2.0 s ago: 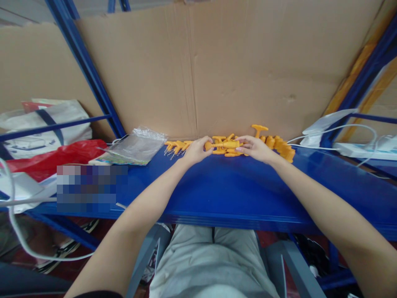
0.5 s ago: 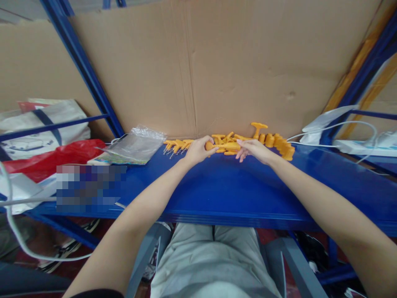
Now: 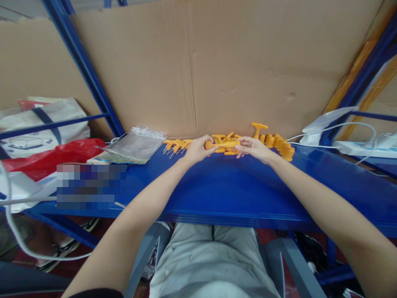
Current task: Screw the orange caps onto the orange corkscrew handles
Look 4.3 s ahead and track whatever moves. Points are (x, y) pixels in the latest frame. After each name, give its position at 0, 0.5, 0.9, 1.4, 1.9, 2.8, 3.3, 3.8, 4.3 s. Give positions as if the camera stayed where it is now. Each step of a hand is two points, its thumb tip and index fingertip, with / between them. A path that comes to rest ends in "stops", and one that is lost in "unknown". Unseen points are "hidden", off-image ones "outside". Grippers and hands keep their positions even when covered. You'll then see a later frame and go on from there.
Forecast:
orange T-handle corkscrew: (212, 146) (212, 146) (212, 146) (212, 146) (212, 146) (221, 144) (233, 129) (214, 131) (214, 136)
orange corkscrew cap: (232, 144) (231, 146) (231, 145) (231, 146) (231, 146) (238, 141) (248, 132) (219, 138) hidden
left hand: (216, 147)/(212, 144) (217, 148)/(212, 144) (217, 147)/(212, 144) (216, 147)/(212, 144) (216, 148)/(212, 144) (215, 150)/(215, 136) (199, 155)/(200, 154) (200, 149)/(200, 154) (196, 155)/(199, 153)
right hand: (232, 146)/(233, 145) (231, 143)/(232, 147) (232, 144)/(233, 148) (230, 142)/(230, 147) (230, 140)/(233, 150) (239, 136)/(237, 138) (243, 130)/(250, 132) (215, 139)/(216, 133) (214, 144)/(213, 140)

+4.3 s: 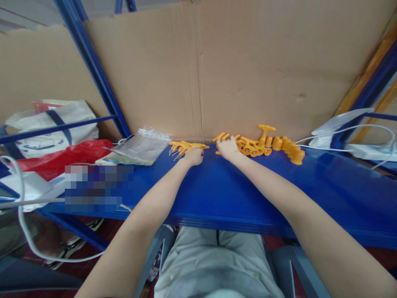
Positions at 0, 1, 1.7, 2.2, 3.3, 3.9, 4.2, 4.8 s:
orange T-handle corkscrew: (219, 137) (217, 140) (213, 143) stops
orange T-handle corkscrew: (203, 147) (204, 151) (204, 154) (206, 157) (205, 157) (207, 157) hidden hidden
left hand: (201, 156)/(204, 154) (202, 157)/(206, 159) (205, 155)/(206, 154) (206, 157)/(205, 158) (205, 157)/(204, 158) (207, 155)/(209, 150) (214, 153)/(218, 148) (211, 152)/(211, 151)
right hand: (219, 146)/(219, 142) (215, 150)/(217, 145) (212, 151)/(212, 140) (214, 150)/(211, 144) (273, 130)/(270, 123) (281, 148)/(277, 146) (281, 146)/(278, 142) (281, 147)/(277, 141)

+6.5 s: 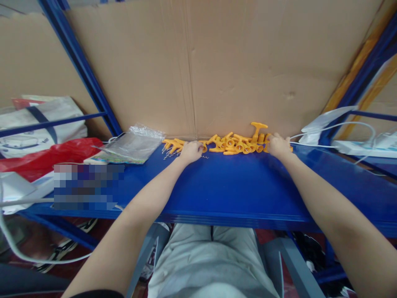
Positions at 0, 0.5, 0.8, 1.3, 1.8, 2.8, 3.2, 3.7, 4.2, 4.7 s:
orange corkscrew cap: hidden hidden hidden hidden hidden hidden (267, 145) (262, 137) (245, 141) (231, 148)
left hand: (200, 147)/(203, 148) (201, 151)/(206, 147) (204, 150)/(206, 145) (206, 149)/(208, 147) (204, 146)/(209, 146) (191, 157)/(196, 155) (188, 155)/(195, 151) (187, 153)/(193, 151) (190, 158)/(194, 158) (198, 155)/(201, 151)
right hand: (269, 142)/(265, 142) (268, 143)/(265, 142) (268, 143)/(264, 142) (268, 143)/(265, 141) (268, 143)/(266, 141) (265, 145)/(267, 140) (263, 147)/(266, 142) (260, 138)/(260, 132) (242, 145)/(239, 140) (232, 152)/(230, 148)

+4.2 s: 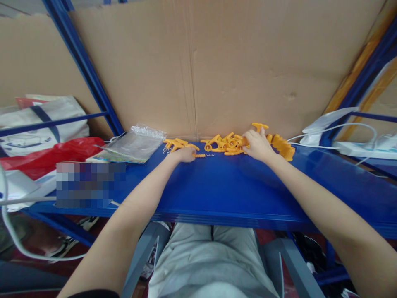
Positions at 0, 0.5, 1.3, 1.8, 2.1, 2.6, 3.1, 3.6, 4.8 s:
orange T-handle corkscrew: (199, 156) (203, 150) (209, 149) stops
orange corkscrew cap: (246, 142) (232, 149) (229, 148) (229, 148) (229, 146) stops
left hand: (191, 158)/(195, 158) (199, 155)/(202, 151) (205, 152)/(208, 149) (207, 152)/(210, 147) (207, 151)/(210, 145) (212, 150)/(209, 145) (212, 149)/(208, 145) (214, 148)/(208, 145) (218, 147)/(211, 147)
right hand: (243, 145)/(240, 140) (233, 152)/(230, 148) (230, 150)/(228, 146) (229, 151)/(227, 147) (228, 150)/(227, 144) (229, 149)/(232, 144) (229, 149)/(232, 142) (229, 148)/(234, 145) (232, 146)/(225, 141)

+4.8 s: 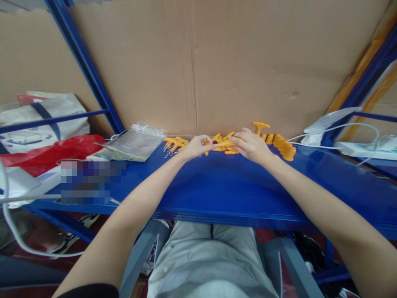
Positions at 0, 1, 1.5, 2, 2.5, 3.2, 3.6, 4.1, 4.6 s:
orange T-handle corkscrew: (210, 145) (211, 144) (212, 142) (210, 145) (207, 142) (210, 143) (206, 142) (214, 129) (219, 136)
orange corkscrew cap: (228, 143) (225, 143) (227, 141) (224, 145) (221, 140) (223, 144) (224, 140) (229, 128) hidden
left hand: (219, 146)/(211, 146) (218, 145)/(211, 143) (219, 144)/(212, 141) (216, 147)/(211, 143) (215, 143)/(207, 142) (216, 146)/(211, 142) (211, 144)/(204, 141) (194, 142)/(195, 140) (187, 151)/(189, 145)
right hand: (232, 145)/(226, 140) (228, 144)/(230, 143) (228, 143)/(229, 142) (224, 149)/(225, 149) (223, 142)/(224, 140) (224, 147)/(224, 147) (223, 146)/(221, 141) (223, 133)/(225, 129) (220, 137)/(226, 137)

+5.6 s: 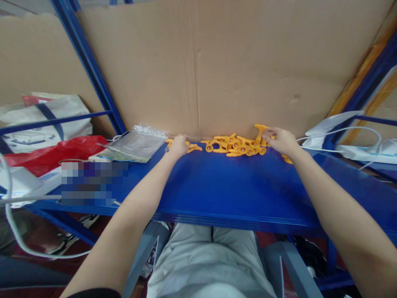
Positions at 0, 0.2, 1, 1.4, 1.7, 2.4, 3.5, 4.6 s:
orange T-handle corkscrew: (195, 148) (194, 148) (198, 151) (202, 154) (201, 154) (202, 156) (211, 149) (212, 148)
orange corkscrew cap: (289, 159) (289, 159) (281, 158) (277, 157) (274, 156) (273, 156) (242, 148) (233, 149)
left hand: (188, 145)/(189, 141) (185, 143)/(189, 139) (201, 141)/(199, 134) (206, 150)/(201, 150) (205, 157)/(203, 155) (206, 158)/(205, 156) (210, 151)/(210, 149) (210, 152)/(212, 150)
right hand: (264, 136)/(264, 130) (283, 136)/(283, 133) unknown

